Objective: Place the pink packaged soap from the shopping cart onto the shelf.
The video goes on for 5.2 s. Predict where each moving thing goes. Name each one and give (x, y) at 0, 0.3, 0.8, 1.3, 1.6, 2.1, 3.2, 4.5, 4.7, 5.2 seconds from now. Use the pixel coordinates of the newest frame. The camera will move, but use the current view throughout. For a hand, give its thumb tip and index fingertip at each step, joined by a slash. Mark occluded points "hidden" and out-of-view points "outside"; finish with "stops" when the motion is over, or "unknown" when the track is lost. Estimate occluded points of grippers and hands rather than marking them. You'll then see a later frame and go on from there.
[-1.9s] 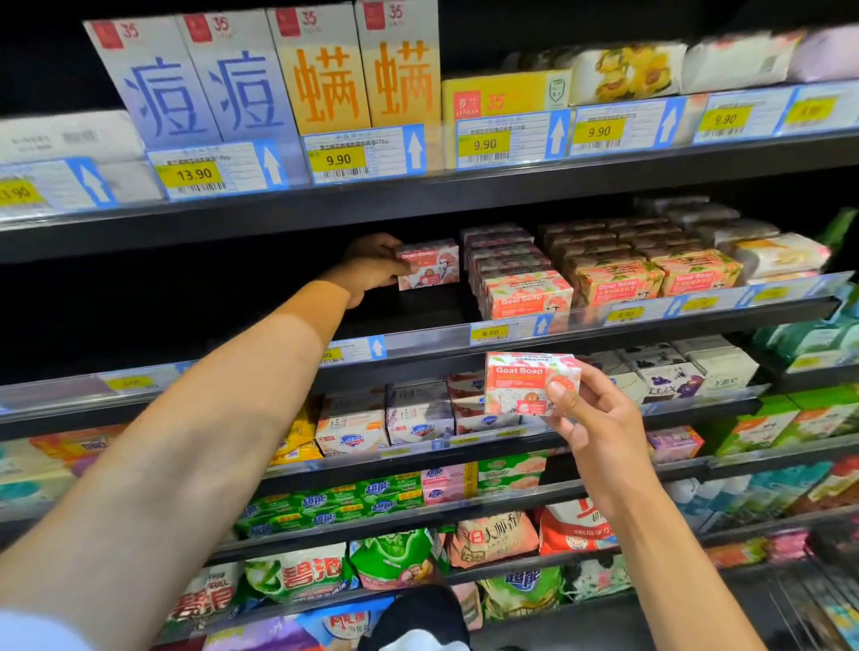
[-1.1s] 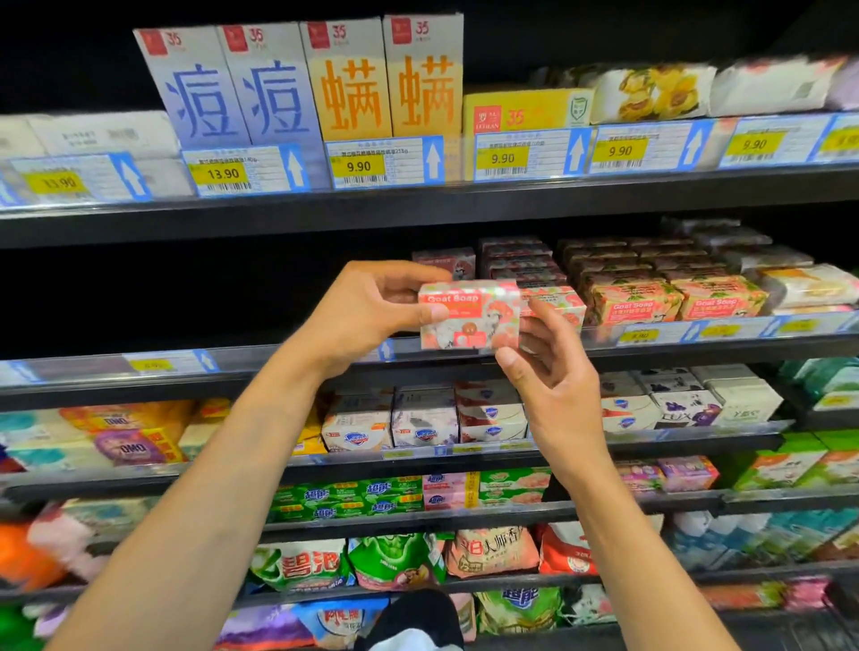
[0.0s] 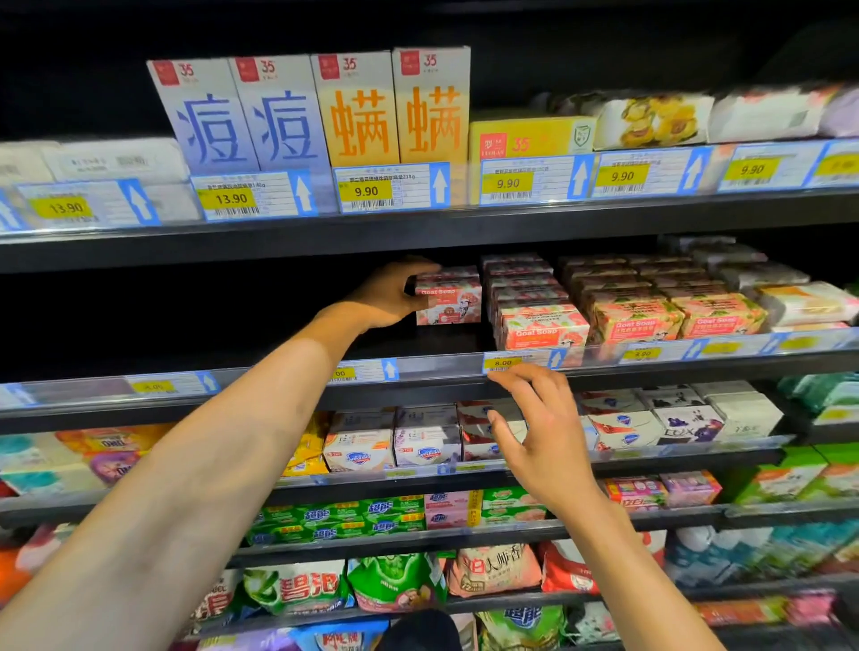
pink goat soap box: (448, 302) (456, 301) (464, 289) stops
pink goat soap box: hidden hidden hidden outside outside outside outside (637, 503) (531, 433) (452, 317)
pink goat soap box: hidden hidden hidden outside outside outside outside (831, 562) (681, 482) (559, 419)
left hand: (429, 302)/(437, 264) (438, 304)/(442, 271) (513, 393)/(518, 349) outside outside outside outside (622, 516)/(604, 477) (512, 441)/(494, 406) (428, 326)/(428, 289)
right hand: (497, 414)/(495, 379) (498, 418)/(494, 379) (606, 476)/(618, 422) outside outside outside outside (855, 579)/(858, 548) (694, 492)/(711, 468) (569, 420)/(581, 396)

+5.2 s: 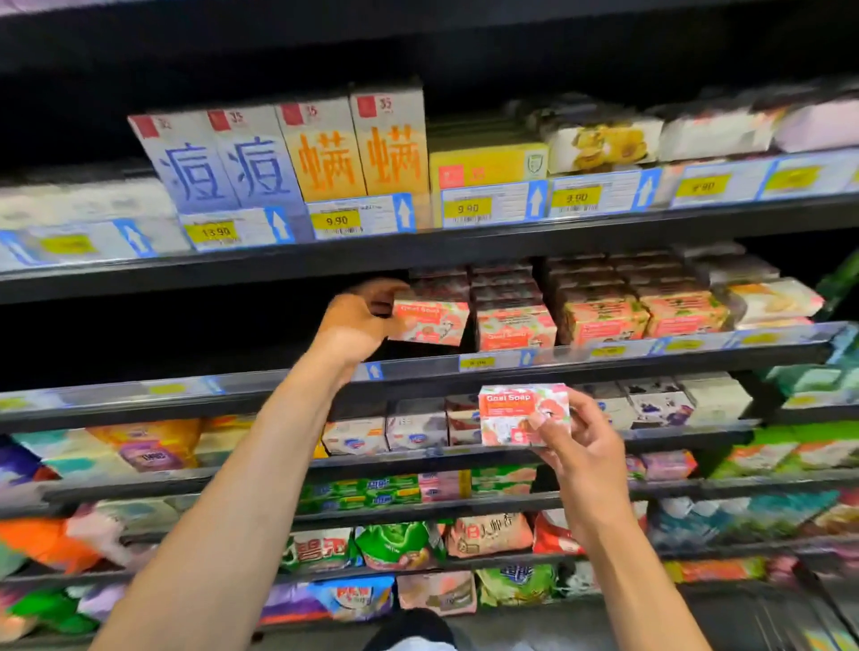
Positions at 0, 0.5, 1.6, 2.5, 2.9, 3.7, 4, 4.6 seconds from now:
pink goat soap box: (429, 321) (437, 313) hidden (442, 298) (442, 298) hidden hidden hidden
pink goat soap box: (525, 415) (541, 413) (437, 319) (441, 329) stops
left hand: (408, 329)/(408, 294) (418, 326)/(412, 292) (420, 327)/(414, 295) (428, 329)/(417, 300) (445, 345)/(438, 312) outside outside outside
right hand: (531, 417)/(544, 394) (548, 417)/(560, 394) (473, 392)/(480, 361) (479, 417)/(485, 376) (531, 444)/(532, 393) outside outside outside

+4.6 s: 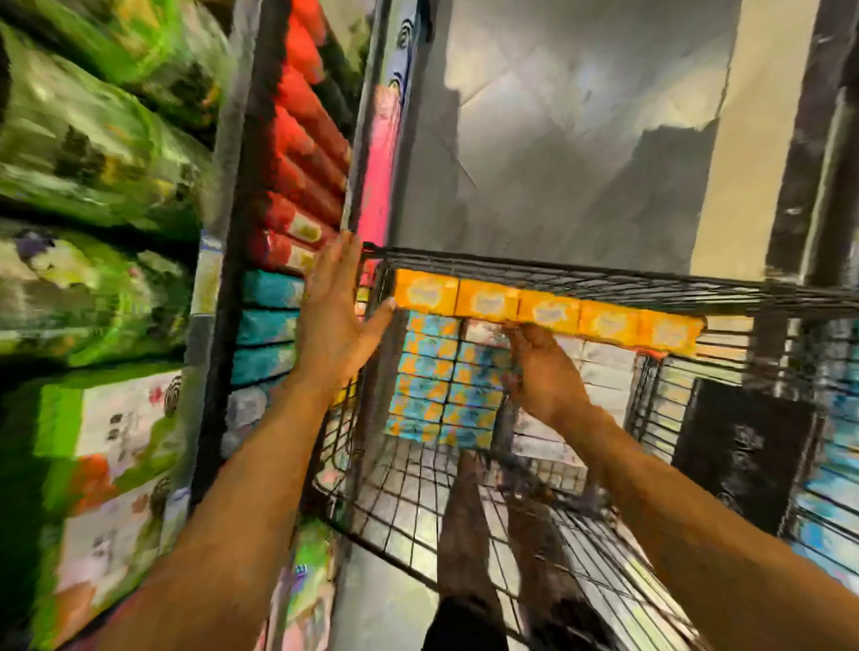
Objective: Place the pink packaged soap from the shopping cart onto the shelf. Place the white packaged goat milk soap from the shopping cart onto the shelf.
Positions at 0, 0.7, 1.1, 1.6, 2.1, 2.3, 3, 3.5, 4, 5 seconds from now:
pink goat soap box: (489, 334) (517, 370) (496, 636) outside hidden hidden hidden hidden hidden hidden
left hand: (389, 300)/(353, 241) (380, 329)/(345, 279) outside/(245, 595) outside outside unknown
right hand: (504, 369)/(506, 332) (505, 398)/(524, 359) outside/(510, 603) outside unknown

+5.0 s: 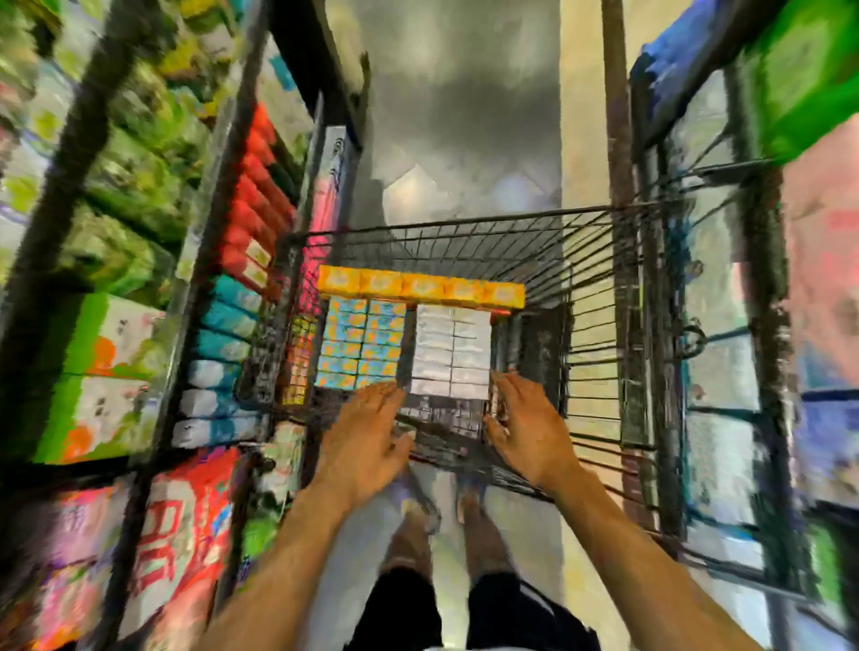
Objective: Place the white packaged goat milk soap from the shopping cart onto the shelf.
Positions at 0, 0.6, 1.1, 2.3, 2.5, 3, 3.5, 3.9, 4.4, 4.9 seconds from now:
white goat soap box: (431, 388) (431, 388) (433, 388) outside outside hidden hidden hidden outside hidden
white goat soap box: (470, 391) (470, 391) (464, 396) outside outside outside outside outside outside outside
left hand: (411, 433)/(401, 396) (417, 405)/(419, 385) (420, 397)/(424, 380) outside outside unknown
right hand: (487, 416)/(499, 375) (471, 411)/(471, 385) (472, 407)/(471, 390) outside outside outside outside outside outside outside

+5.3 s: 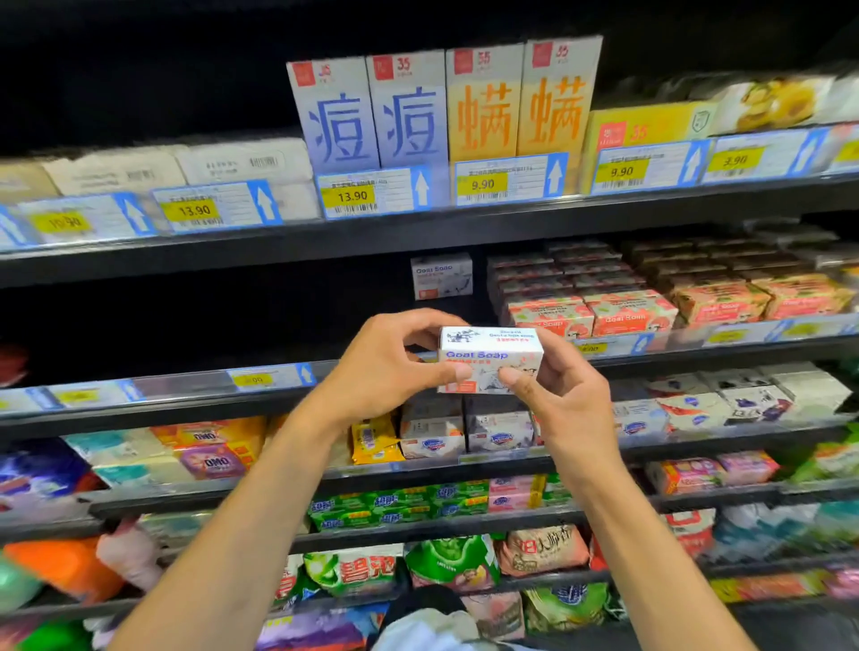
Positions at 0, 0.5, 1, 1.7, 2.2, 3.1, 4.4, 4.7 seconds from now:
white goat soap box: (490, 360) (439, 305) (445, 286) (454, 284) (459, 279) stops
left hand: (468, 371)/(468, 330) (423, 314)/(422, 284) (430, 296)/(424, 264) (442, 302)/(439, 266) (698, 552)/(705, 487) outside outside outside
right hand: (502, 372)/(515, 332) (499, 404)/(500, 379) (510, 406)/(502, 387) (523, 420)/(517, 375) outside outside outside outside

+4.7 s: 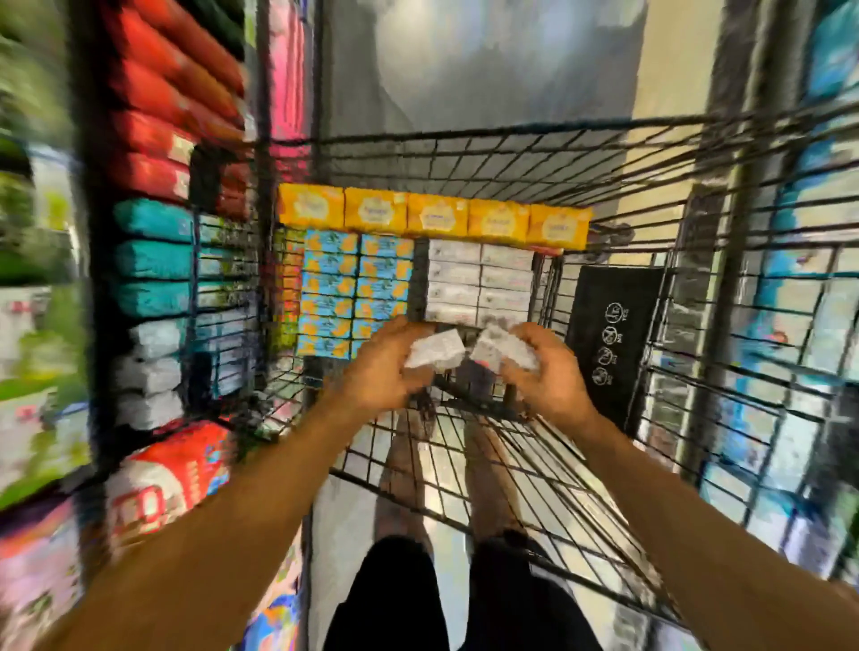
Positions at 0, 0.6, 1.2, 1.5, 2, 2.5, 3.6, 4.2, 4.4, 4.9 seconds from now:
white goat soap box: (435, 350) outside outside outside outside outside hidden hidden hidden hidden
white goat soap box: (505, 349) (275, 582) outside outside outside outside outside outside outside outside
left hand: (430, 375)/(433, 336) outside outside outside outside outside outside outside outside outside
right hand: (496, 362)/(506, 339) (284, 616)/(293, 524) outside outside outside outside outside outside outside outside

